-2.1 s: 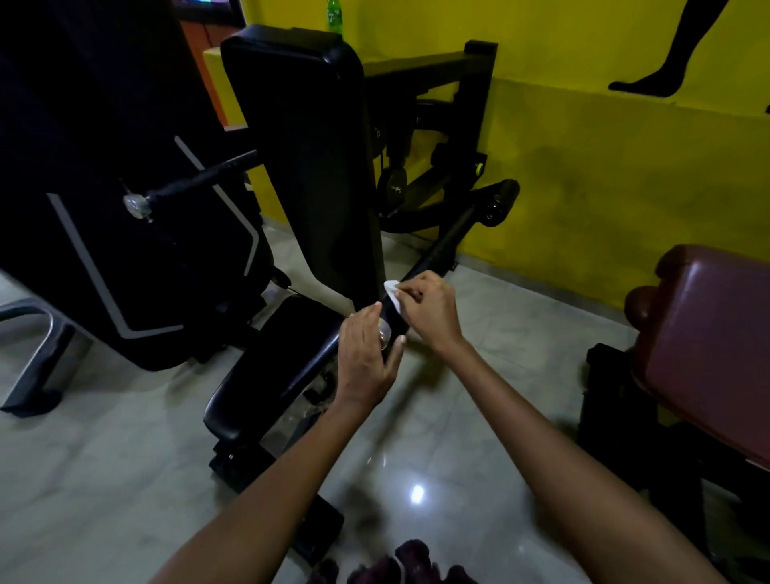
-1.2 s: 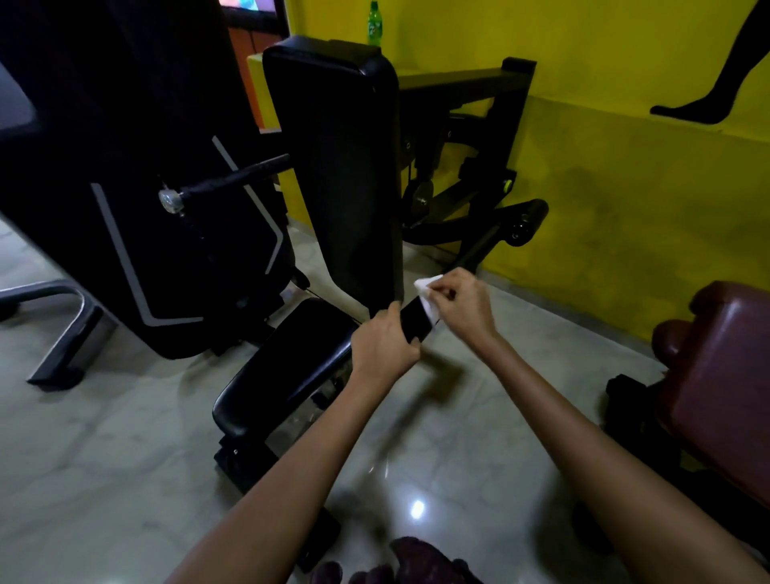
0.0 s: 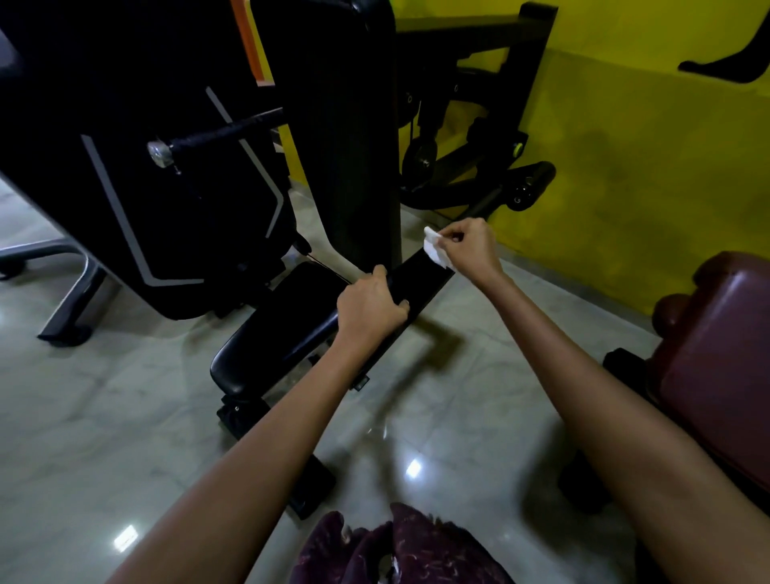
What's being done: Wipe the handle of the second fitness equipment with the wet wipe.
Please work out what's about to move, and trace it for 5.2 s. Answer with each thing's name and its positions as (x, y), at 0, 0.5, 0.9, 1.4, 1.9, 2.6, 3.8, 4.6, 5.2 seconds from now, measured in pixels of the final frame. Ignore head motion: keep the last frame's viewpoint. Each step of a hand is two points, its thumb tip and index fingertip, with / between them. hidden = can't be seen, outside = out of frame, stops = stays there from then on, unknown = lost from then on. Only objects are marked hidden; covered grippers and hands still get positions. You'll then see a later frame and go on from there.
white wet wipe: (434, 246) (424, 248) (424, 243) (434, 237) (456, 225) (440, 236) (387, 275) (395, 287) (438, 243)
left hand: (405, 295)/(384, 276) (406, 294)/(379, 271) (407, 299)/(371, 275) (407, 298)/(368, 280) (408, 292)/(374, 292) (403, 292)/(367, 286) (393, 314)/(355, 273) (400, 329)/(355, 279) (442, 296)/(398, 244)
right hand: (438, 236)/(439, 241) (427, 260)/(429, 258) (426, 249)/(425, 244) (441, 242)/(435, 240) (459, 234)/(455, 236) (451, 241)/(444, 246) (397, 277)/(386, 280) (407, 296)/(393, 292) (445, 246)/(434, 239)

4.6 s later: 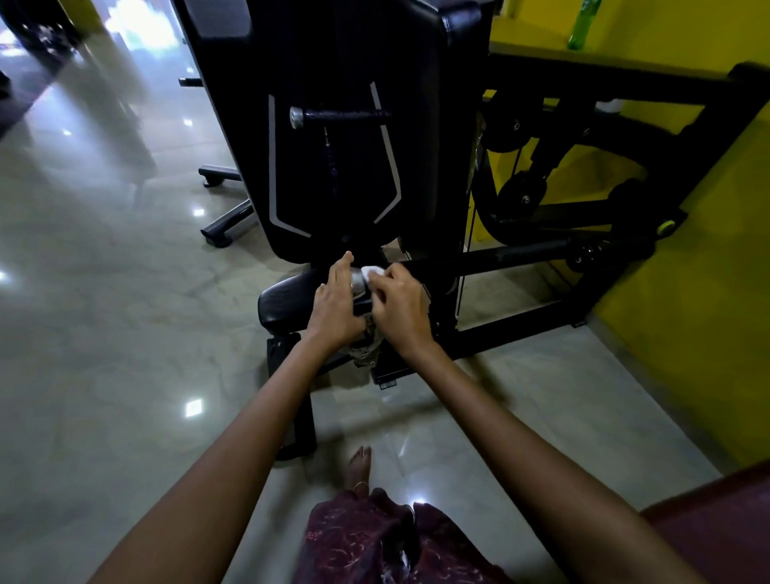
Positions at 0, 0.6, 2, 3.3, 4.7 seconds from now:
white wet wipe: (372, 273) (444, 258) (525, 244) (535, 238) (537, 235)
left hand: (368, 316)/(348, 254) (422, 307)/(402, 241) (452, 313)/(443, 250) (480, 277)/(438, 257) (460, 290)/(439, 253)
right hand: (377, 286)/(370, 277) (448, 263)/(444, 254) (528, 245)/(526, 250) (552, 244)/(539, 239) (566, 242)/(551, 241)

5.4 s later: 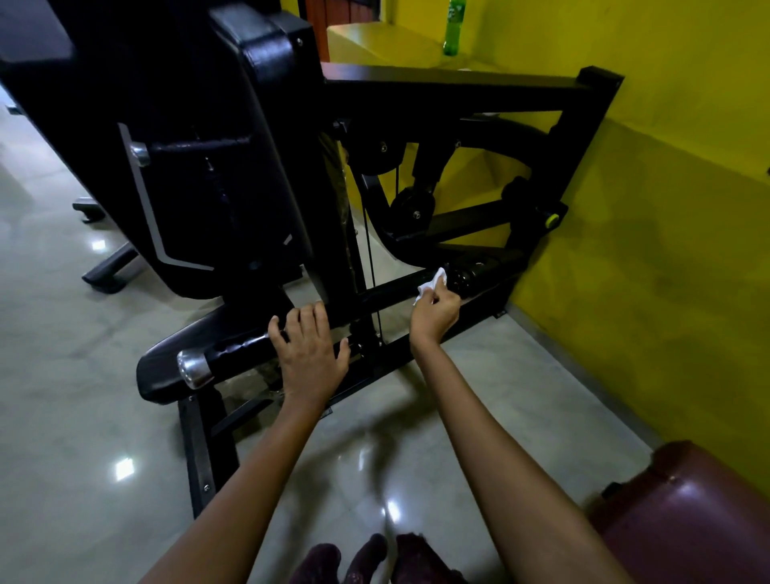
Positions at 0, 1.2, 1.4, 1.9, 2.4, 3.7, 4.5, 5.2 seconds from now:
white wet wipe: (432, 284) (417, 311) (428, 310) (422, 313) (423, 300) (387, 309) (409, 284) (412, 238)
right hand: (431, 287)/(433, 282) (423, 313)/(414, 308) (426, 313)/(422, 307) (427, 301)/(430, 306) (429, 295)/(423, 292) (390, 307)/(388, 299) (417, 277)/(412, 275) (426, 270)/(419, 261)

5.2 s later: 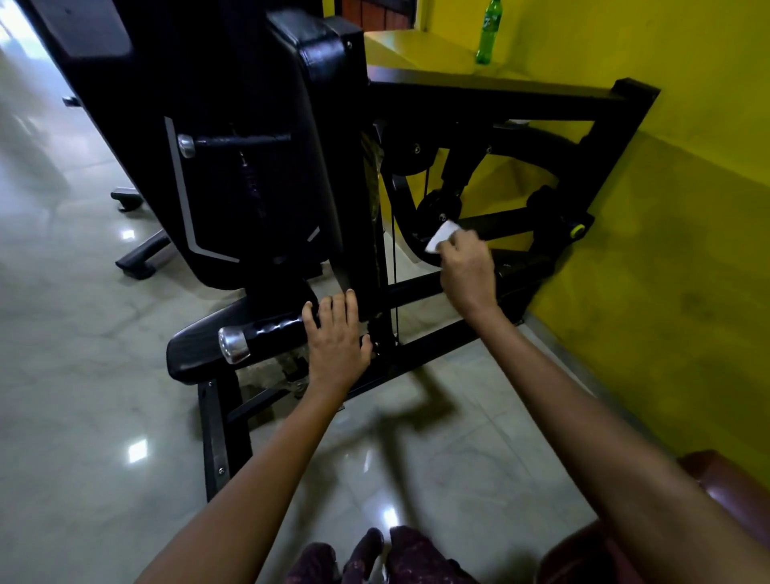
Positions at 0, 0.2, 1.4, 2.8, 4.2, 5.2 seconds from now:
white wet wipe: (442, 236) (416, 273) (416, 283) (444, 271) (374, 289) (317, 314)
left hand: (364, 339)/(340, 295) (362, 339)/(341, 295) (363, 337)/(340, 295) (359, 340)/(340, 296) (312, 360)/(286, 320) (267, 363)/(252, 317)
right hand: (453, 267)/(447, 258) (424, 288)/(420, 286) (427, 276)/(431, 264) (466, 276)/(443, 269) (379, 293)/(369, 283) (336, 334)/(317, 306)

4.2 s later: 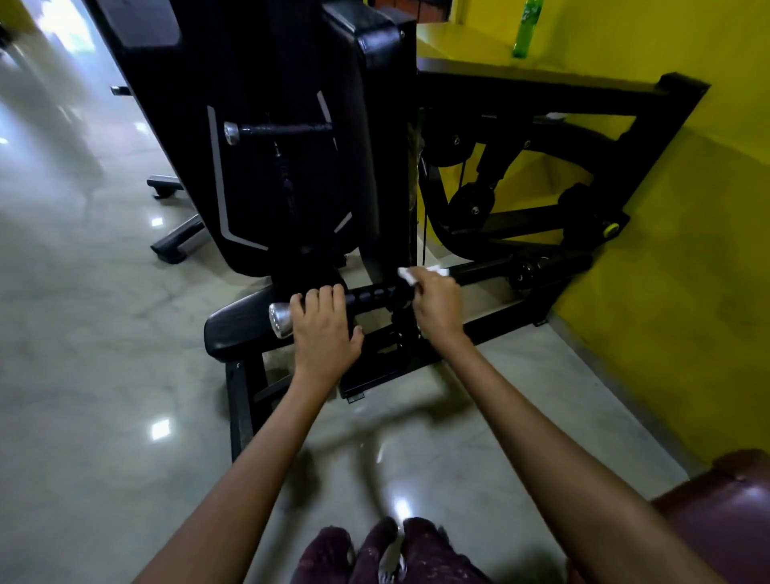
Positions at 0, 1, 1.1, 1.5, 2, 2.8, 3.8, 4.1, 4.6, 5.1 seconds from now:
white wet wipe: (415, 275) (361, 295) (366, 290) (335, 301) (352, 288) (311, 344) (318, 338) (326, 335) (372, 320) (381, 318)
left hand: (353, 340)/(329, 300) (311, 340)/(299, 296) (304, 338)/(297, 298) (297, 334)/(293, 297) (306, 336)/(288, 288) (282, 310)/(299, 287) (288, 305)/(302, 295) (301, 305)/(301, 289) (326, 304)/(315, 295) (337, 315)/(307, 300)
right hand: (420, 278)/(410, 269) (378, 316)/(361, 288) (370, 314)/(356, 286) (335, 321)/(322, 298) (368, 295)/(354, 279) (318, 340)/(313, 333) (329, 341)/(321, 328) (337, 336)/(330, 327) (379, 316)/(370, 306) (380, 316)/(384, 312)

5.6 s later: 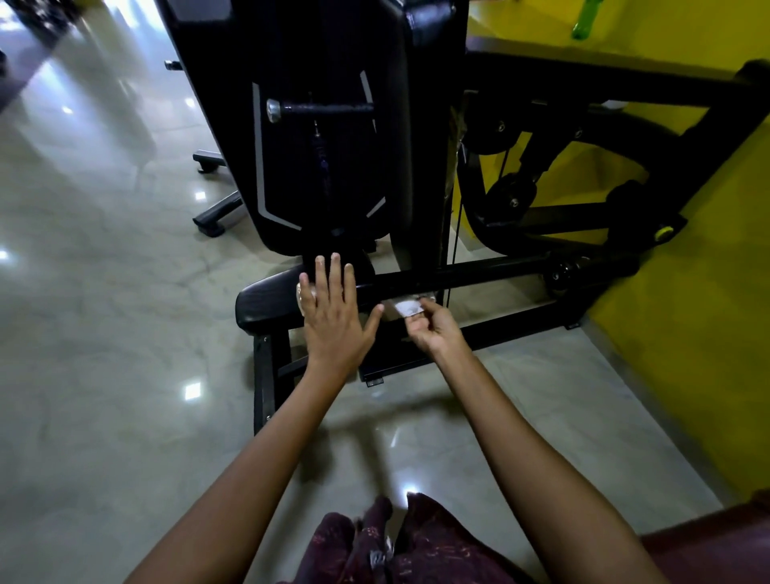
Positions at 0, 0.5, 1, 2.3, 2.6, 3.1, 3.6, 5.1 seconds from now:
white wet wipe: (409, 308) (432, 303) (442, 301) (477, 295) (499, 290) (531, 285) (543, 240) (462, 259)
left hand: (379, 301)/(340, 269) (396, 299)/(362, 277) stops
right hand: (416, 301)/(421, 301) (431, 299)/(431, 297) (450, 295)/(453, 298) (489, 290)/(499, 290) (505, 289)/(516, 290) (530, 284)/(539, 284) (553, 251)/(549, 243) (476, 257)/(469, 258)

